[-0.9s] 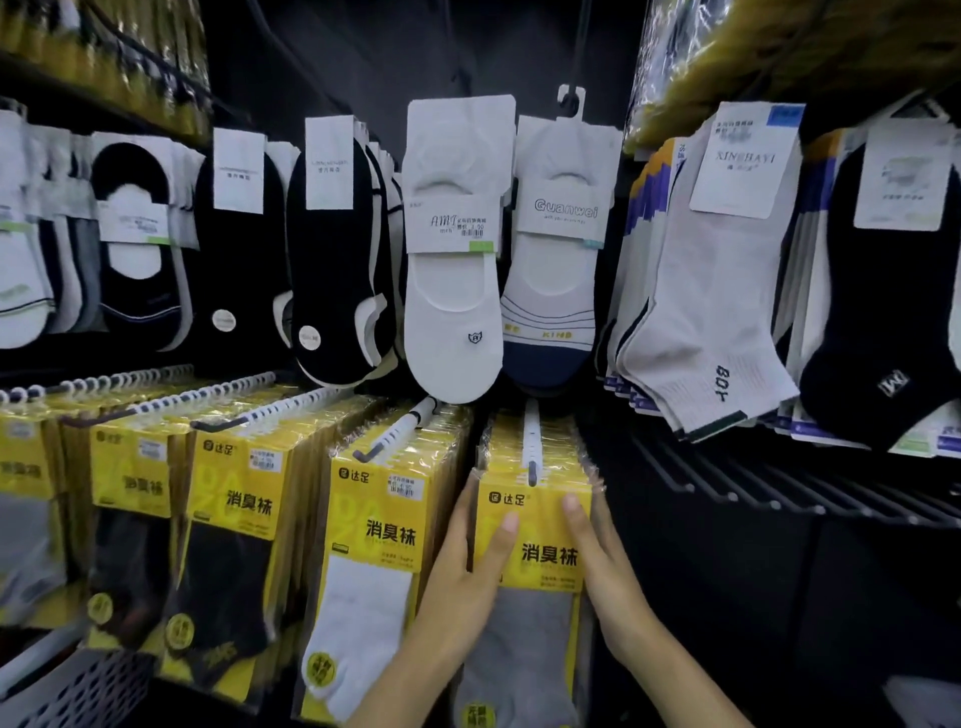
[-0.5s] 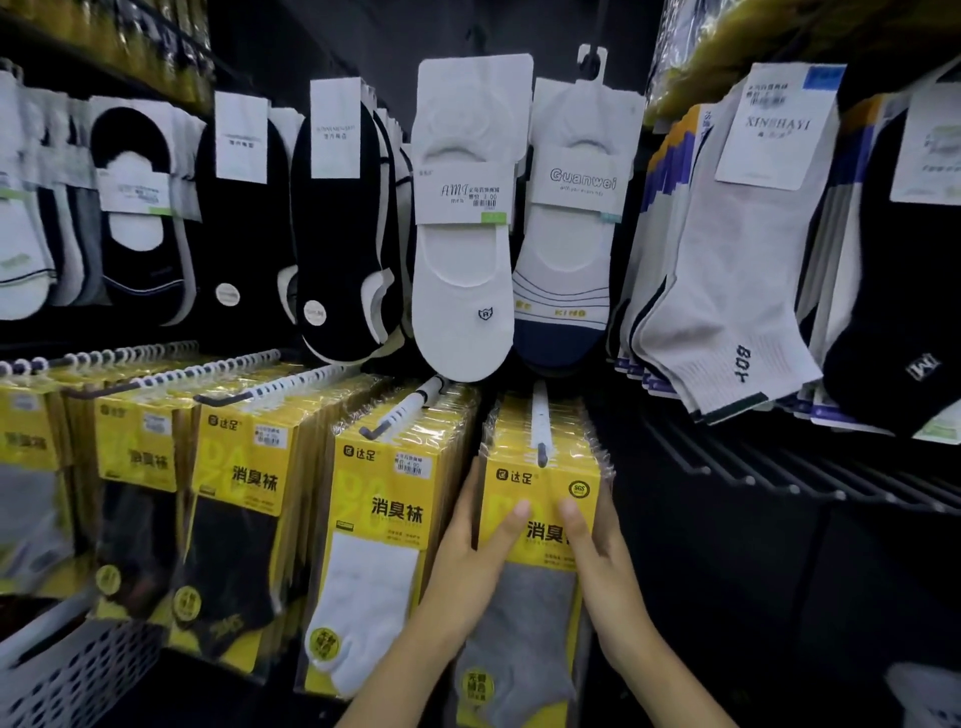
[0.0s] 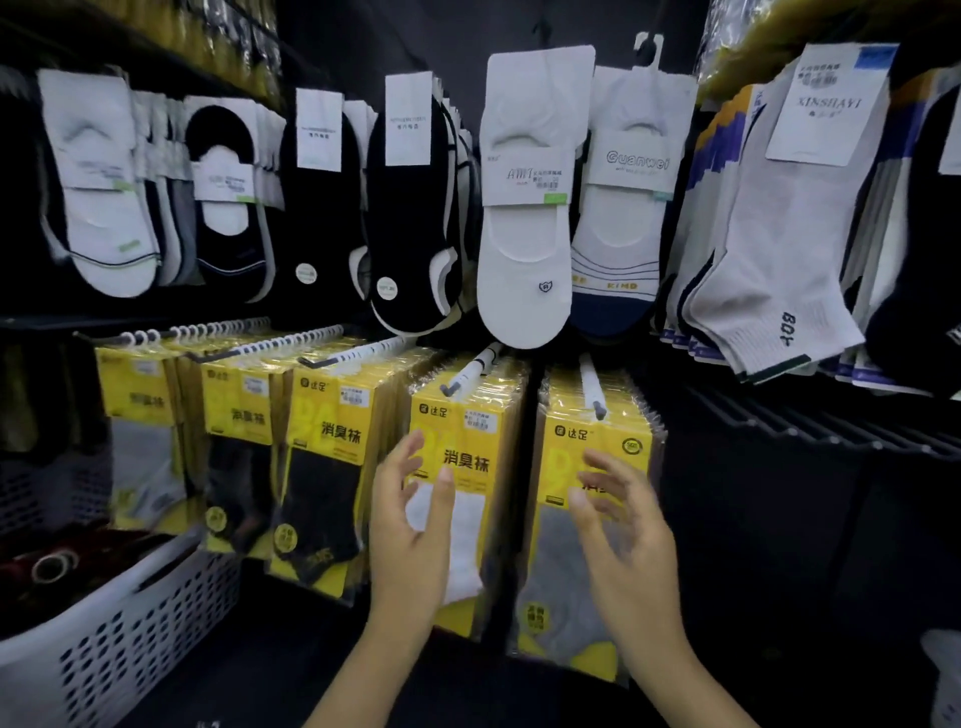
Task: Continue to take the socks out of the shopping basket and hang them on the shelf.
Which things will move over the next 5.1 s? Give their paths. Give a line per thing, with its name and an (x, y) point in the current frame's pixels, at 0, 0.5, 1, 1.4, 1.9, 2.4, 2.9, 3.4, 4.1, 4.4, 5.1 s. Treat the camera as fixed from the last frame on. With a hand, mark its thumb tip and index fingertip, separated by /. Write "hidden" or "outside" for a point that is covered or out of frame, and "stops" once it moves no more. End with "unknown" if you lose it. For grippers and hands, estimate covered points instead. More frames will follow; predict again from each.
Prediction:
yellow packs of black socks: (321, 480) (321, 480) (321, 480) (321, 480) (337, 485) (330, 483) (303, 473) stops
yellow packs of black patterned socks: (237, 458) (237, 458) (237, 458) (237, 458) (237, 458) (237, 458) (237, 458) (241, 461) (252, 467) (208, 461) (224, 453)
left hand: (449, 466)/(427, 427) (435, 424)/(437, 403) (436, 452)/(427, 410) (326, 447)/(326, 402) (296, 446)/(302, 420) (305, 433)/(304, 404) (180, 428)/(183, 388) (207, 390)/(213, 362) (223, 414)/(229, 386) (127, 414)/(146, 372) (121, 387)/(145, 369)
right hand: (568, 492)/(580, 451) (475, 434)/(504, 414) (463, 454)/(488, 428) (437, 461)/(485, 417) (347, 437)/(399, 425) (348, 428)/(367, 414) (268, 425)/(302, 388) (235, 388)/(316, 390) (213, 404)/(290, 384) (185, 403)/(273, 372) (133, 387)/(215, 374)

